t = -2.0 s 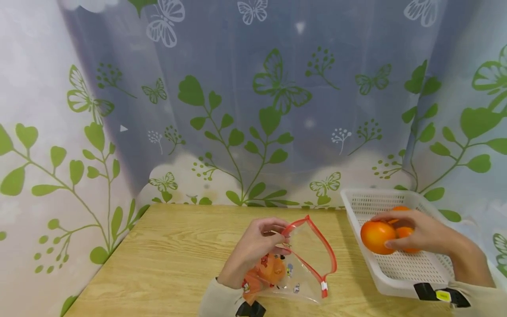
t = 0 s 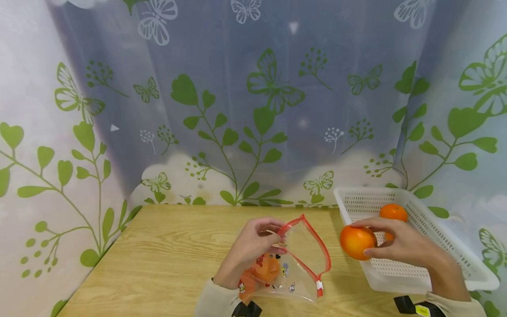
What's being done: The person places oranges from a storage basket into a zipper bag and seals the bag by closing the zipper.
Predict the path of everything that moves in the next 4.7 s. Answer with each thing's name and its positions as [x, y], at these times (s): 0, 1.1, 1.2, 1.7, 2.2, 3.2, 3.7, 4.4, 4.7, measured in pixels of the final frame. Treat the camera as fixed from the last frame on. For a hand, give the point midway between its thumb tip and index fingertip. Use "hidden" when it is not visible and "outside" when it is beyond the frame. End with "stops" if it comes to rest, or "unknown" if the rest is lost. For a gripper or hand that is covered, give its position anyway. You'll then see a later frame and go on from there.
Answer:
orange: [358, 241] [346, 239] [345, 239] [339, 240] [332, 241] [316, 253] [311, 258] [293, 264] [292, 265]
left hand: [286, 228] [286, 229] [286, 229] [286, 229] [286, 230] [285, 227] [286, 224] [281, 219] [279, 218]
right hand: [352, 235] [342, 234] [341, 234] [336, 234] [328, 236] [312, 246] [308, 250] [313, 242] [318, 239]

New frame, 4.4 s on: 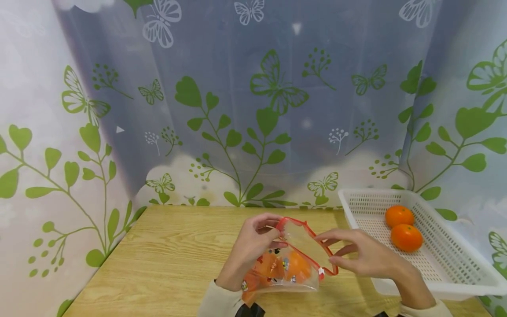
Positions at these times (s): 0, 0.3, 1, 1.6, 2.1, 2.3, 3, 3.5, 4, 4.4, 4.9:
right hand: [317, 244] [322, 241] [328, 238] [332, 235] [335, 233] [338, 231] [351, 220] [373, 223] [384, 225] [385, 227] [390, 229]

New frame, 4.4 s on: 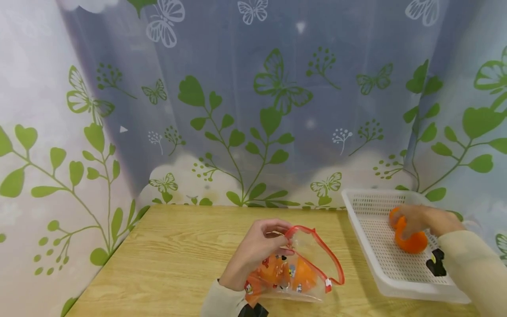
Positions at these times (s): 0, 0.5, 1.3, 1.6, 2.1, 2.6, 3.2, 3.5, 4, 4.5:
orange: [411, 240] [411, 239] [410, 241] [411, 241] [406, 235] [393, 227] [384, 228] [379, 227] [376, 229] [367, 232]
right hand: [390, 228] [394, 230] [395, 234] [394, 234] [388, 226] [378, 219] [370, 221] [367, 220] [365, 225] [357, 225]

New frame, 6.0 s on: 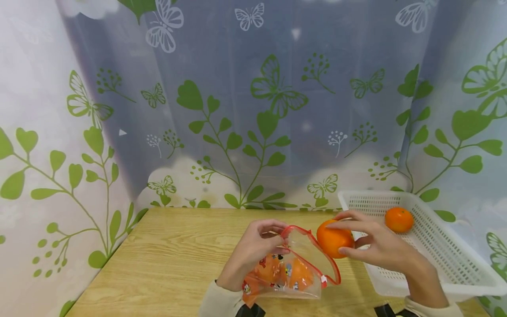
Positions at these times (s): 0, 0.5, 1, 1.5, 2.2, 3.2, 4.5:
clear zipper bag with red trim: [290, 265] [290, 265] [289, 266] [289, 267] [286, 264] [279, 259] [270, 257]
orange: [299, 275] [299, 275] [299, 276] [298, 277] [297, 275] [290, 281] [287, 278]
orange: [335, 238] [321, 244] [311, 244] [306, 246] [299, 242] [282, 245] [274, 239]
left hand: [289, 230] [289, 229] [289, 229] [290, 230] [287, 227] [273, 215] [259, 209]
right hand: [328, 235] [313, 241] [305, 237] [299, 240] [300, 245] [302, 237] [309, 233]

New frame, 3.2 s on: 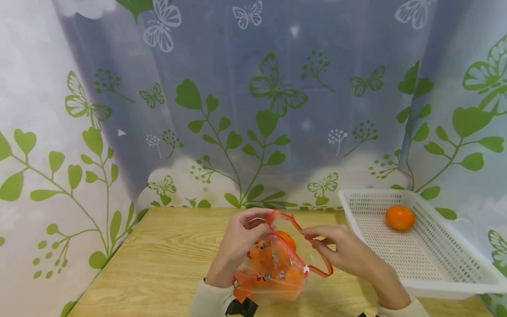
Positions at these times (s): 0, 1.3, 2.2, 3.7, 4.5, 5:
orange: [282, 245] [274, 238] [278, 242] stops
left hand: [273, 214] [259, 209] [269, 212] stops
right hand: [303, 236] [309, 232] [336, 218] unknown

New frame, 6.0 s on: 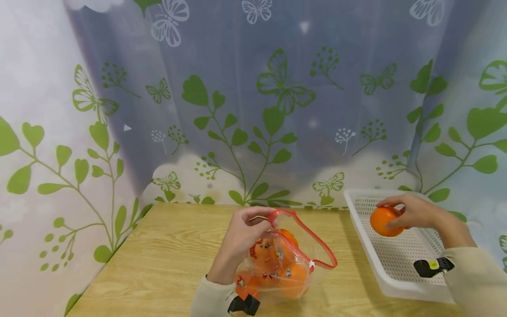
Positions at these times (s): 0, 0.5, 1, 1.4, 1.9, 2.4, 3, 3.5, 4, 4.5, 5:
orange: [387, 221] [380, 219] [379, 219] [375, 220] [371, 227] [368, 231] [367, 233] [363, 232] [352, 232] [335, 237] [319, 243]
right hand: [374, 215] [369, 214] [367, 215] [364, 217] [360, 222] [359, 226] [357, 229] [355, 229] [346, 228] [331, 232] [316, 239]

